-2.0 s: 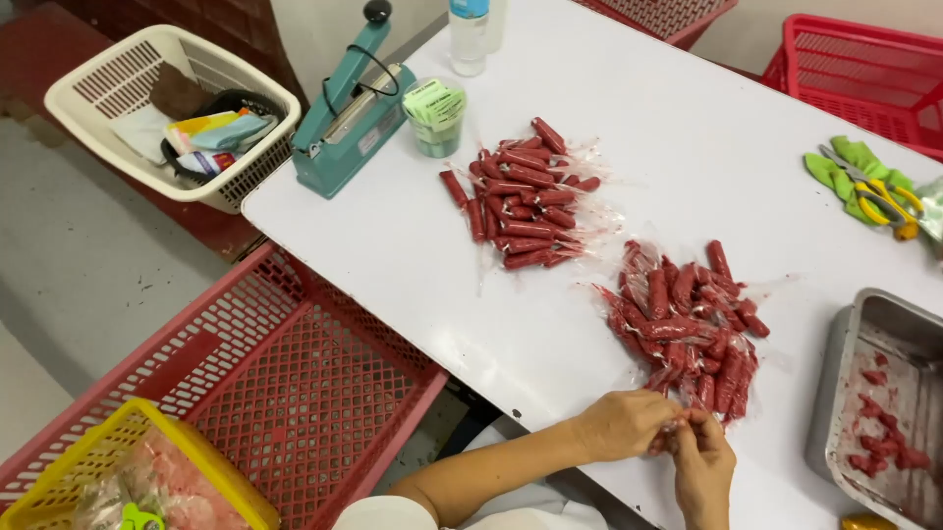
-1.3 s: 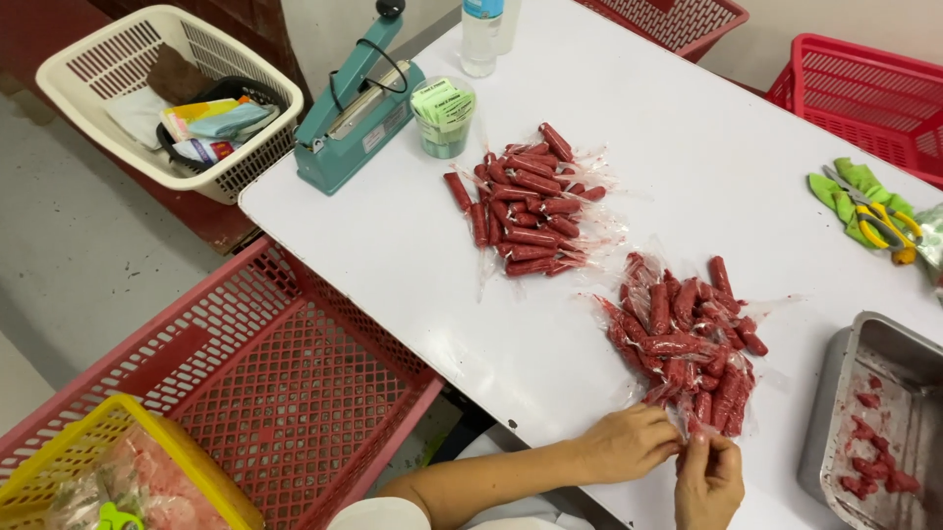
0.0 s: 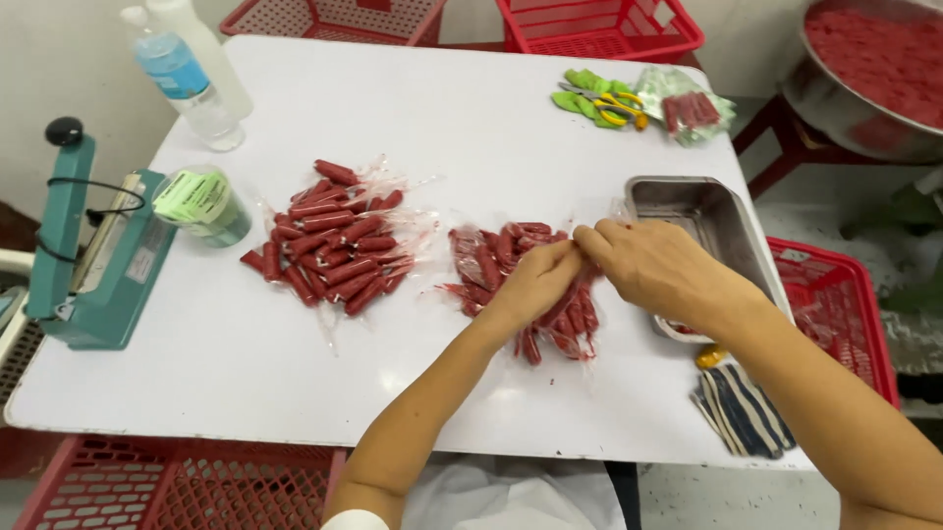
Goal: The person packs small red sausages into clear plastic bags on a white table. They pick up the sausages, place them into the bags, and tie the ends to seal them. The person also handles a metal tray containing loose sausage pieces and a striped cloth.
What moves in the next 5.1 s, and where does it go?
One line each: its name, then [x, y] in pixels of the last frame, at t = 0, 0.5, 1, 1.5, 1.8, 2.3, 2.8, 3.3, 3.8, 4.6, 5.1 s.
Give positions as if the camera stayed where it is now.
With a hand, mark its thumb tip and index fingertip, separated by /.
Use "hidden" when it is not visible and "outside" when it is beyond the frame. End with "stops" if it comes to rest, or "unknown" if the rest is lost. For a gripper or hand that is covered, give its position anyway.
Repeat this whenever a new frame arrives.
red sausage in clear wrap: [581, 271] [597, 361] [540, 352] [625, 384] [622, 391] [541, 384] [577, 443] [548, 384] [542, 402] [544, 401] [564, 397]
left hand: [580, 260]/[593, 265] [623, 323]/[638, 335] [560, 320]/[575, 316] [659, 348]/[642, 358] [651, 347]/[633, 358] [556, 356]/[563, 373] [555, 422]/[548, 411] [567, 387]/[564, 380] [542, 383]/[543, 375] [550, 379]/[559, 378] [582, 390]/[586, 386]
right hand: [611, 255]/[599, 253] [641, 259]/[653, 273] [571, 334]/[547, 301] [665, 355]/[681, 362] [707, 338]/[714, 335] [675, 300]/[666, 279] [554, 424]/[547, 419] [580, 379]/[567, 385] [558, 385]/[559, 383] [562, 374]/[561, 376] [617, 381]/[607, 375]

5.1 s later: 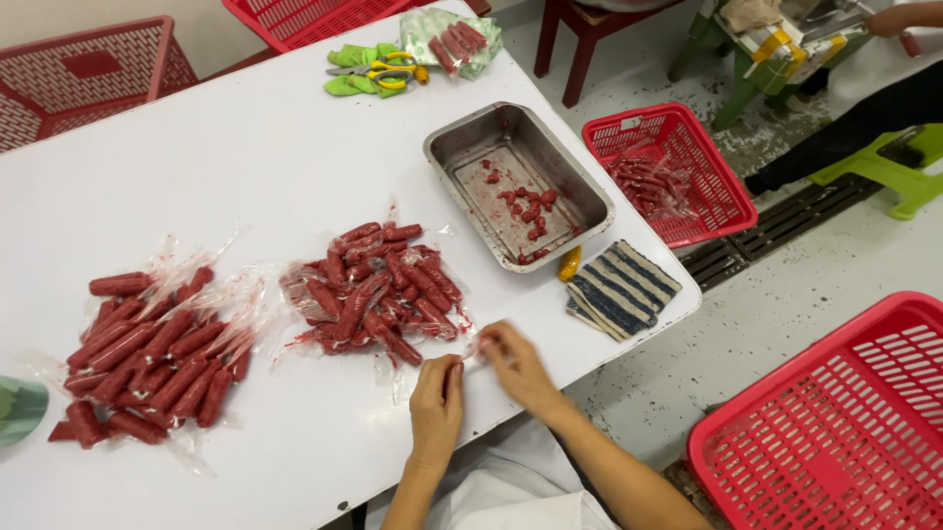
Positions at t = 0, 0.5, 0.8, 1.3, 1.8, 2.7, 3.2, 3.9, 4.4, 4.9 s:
red sausage in clear wrap: [448, 383] [517, 359] [552, 346] [511, 343] [178, 350] hidden hidden hidden hidden hidden
red sausage in clear wrap: hidden hidden hidden hidden hidden [406, 356] [466, 317] [466, 374] [427, 343] [449, 355]
striped cloth: [622, 290] [633, 298] [630, 297] [623, 302] [608, 314] stops
left hand: [455, 370]/[459, 362] [574, 324]/[577, 321] [599, 327]/[596, 323] [521, 341]/[532, 342] [201, 352]/[176, 314] [419, 334]/[423, 329] [480, 315]/[486, 306] [466, 335]/[484, 345] [433, 348]/[436, 345] [425, 364]/[419, 358]
right hand: [484, 342]/[475, 340] [624, 317]/[612, 304] [611, 321]/[604, 314] [583, 305]/[584, 290] [473, 322]/[478, 314] [409, 334]/[374, 332] [491, 310]/[473, 305] [480, 242]/[489, 249] [459, 346]/[457, 344] [448, 374]/[425, 356]

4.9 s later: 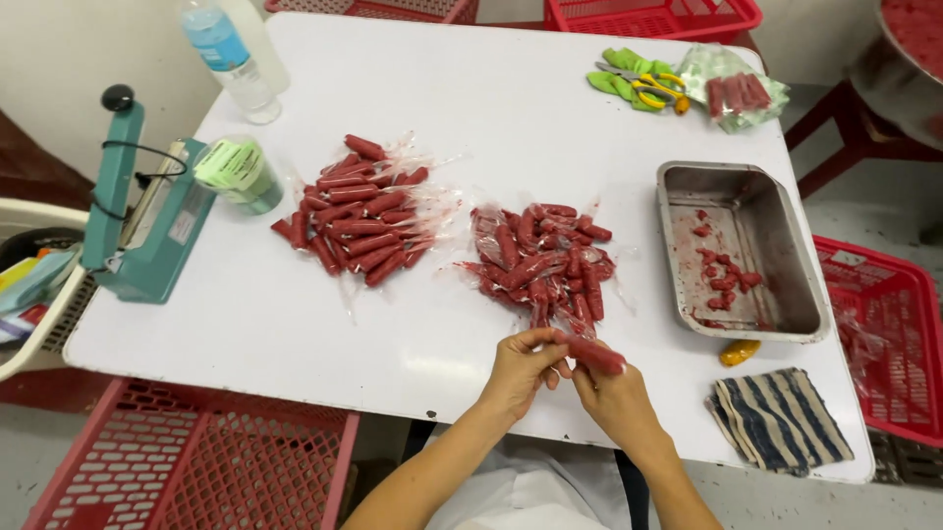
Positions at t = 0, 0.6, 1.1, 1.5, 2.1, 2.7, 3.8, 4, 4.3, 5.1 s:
red sausage in clear wrap: [594, 355] [573, 349] [550, 375] [551, 374] [570, 361] hidden hidden hidden hidden hidden
red sausage in clear wrap: [592, 291] [592, 291] [592, 291] [592, 291] [592, 291] [592, 291] [587, 350] [574, 359] [541, 315] [534, 339]
left hand: [570, 348]/[567, 340] [578, 360]/[578, 352] [552, 353]/[550, 356] [553, 351]/[558, 353] [574, 362]/[576, 356] [460, 282]/[463, 274] [611, 306]/[620, 322] [589, 309]/[598, 328] [534, 320]/[537, 314] [541, 359]/[546, 345]
right hand: [581, 370]/[570, 342] [592, 355]/[584, 358] [563, 359]/[562, 348] [569, 356]/[561, 346] [588, 349]/[587, 347] [619, 286]/[625, 280] [622, 260]/[631, 274] [583, 250]/[591, 267] [582, 283]/[579, 292] [558, 349]/[558, 359]

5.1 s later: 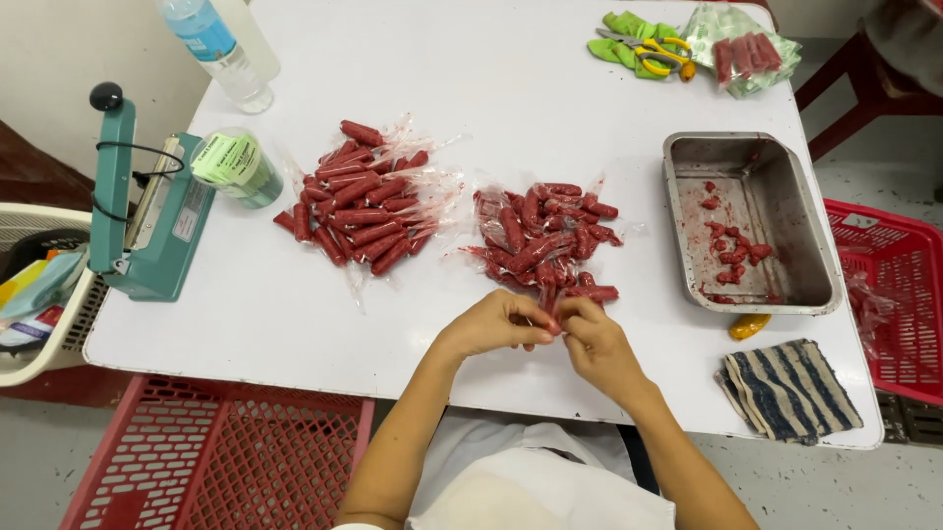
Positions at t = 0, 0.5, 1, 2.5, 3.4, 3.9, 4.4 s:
red sausage in clear wrap: [542, 321] [552, 323] [562, 325] [377, 253] hidden hidden hidden
pile of tied red sausages: [359, 199] [359, 199] [359, 199] [359, 199] [331, 157] [339, 159] [339, 159]
left hand: [550, 341]/[554, 326] [567, 322]/[566, 321] [550, 319]/[547, 322] [441, 268]/[441, 258] [312, 153]/[290, 142] [376, 223]/[364, 198] [534, 261]/[524, 220]
right hand: [566, 329]/[567, 340] [587, 332]/[574, 328] [573, 319]/[565, 313] [489, 258]/[482, 242] [346, 210]/[343, 137] [451, 177]/[466, 128] [557, 227]/[546, 229]

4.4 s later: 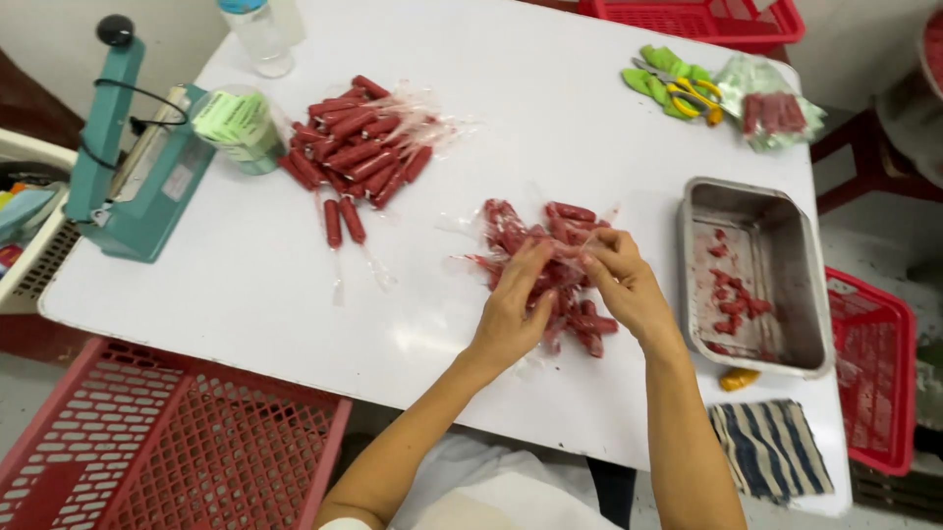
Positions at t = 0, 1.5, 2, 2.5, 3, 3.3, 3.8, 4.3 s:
red sausage in clear wrap: hidden [661, 404] [693, 455] [614, 456] [596, 383] [617, 377] [586, 408] [581, 359]
left hand: [554, 289]/[553, 247] [596, 366]/[604, 376] [629, 407]/[614, 414] [543, 426]/[529, 447] [565, 362]/[563, 382] [560, 367]/[562, 379] [556, 374]/[561, 385] [571, 357]/[579, 351]
right hand: [584, 259]/[571, 259] [609, 376]/[609, 352] [640, 401]/[646, 398] [655, 372]/[663, 383] [695, 329]/[684, 309] [587, 364]/[578, 353] [641, 351]/[633, 352] [686, 379]/[688, 387]

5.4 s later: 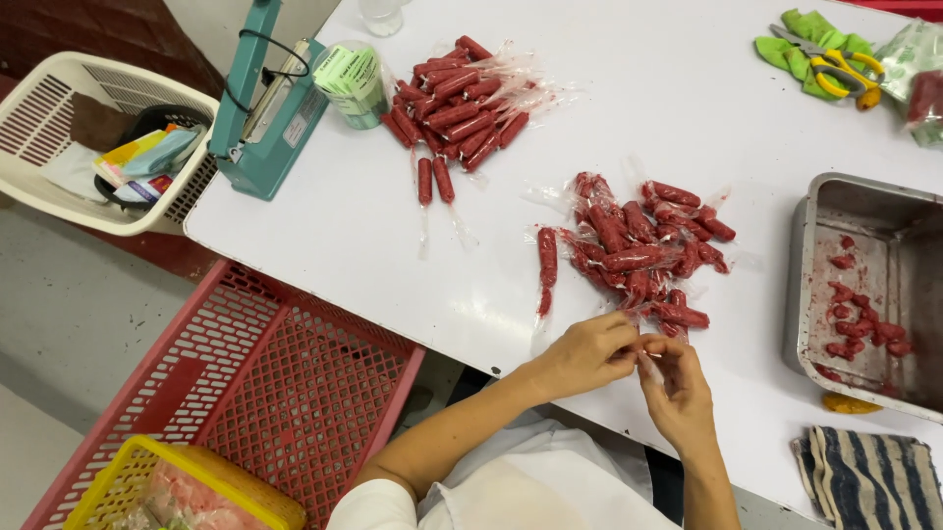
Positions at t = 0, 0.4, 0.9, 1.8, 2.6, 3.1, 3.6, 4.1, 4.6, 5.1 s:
red sausage in clear wrap: [631, 353] [635, 348] [641, 367] hidden [433, 151] stops
red sausage in clear wrap: [547, 264] [547, 264] [547, 264] [547, 264] [640, 342] [635, 358] [710, 398] [806, 449] [643, 404] [687, 339]
left hand: [632, 352]/[631, 350] [624, 338]/[628, 338] [636, 360]/[646, 360] [510, 245]/[514, 240] [653, 341]/[665, 339] [672, 345]/[678, 359] [771, 362]/[763, 369] [840, 428]/[806, 423] [669, 377]/[647, 385] [682, 352]/[687, 352]
right hand: [644, 362]/[650, 351] [640, 348]/[635, 338] [648, 346]/[645, 345] [556, 319]/[574, 308] [692, 345]/[656, 320] [719, 338]/[706, 330] [780, 373]/[791, 379] [930, 454]/[926, 459] [898, 344]/[884, 347] [719, 368]/[710, 352]

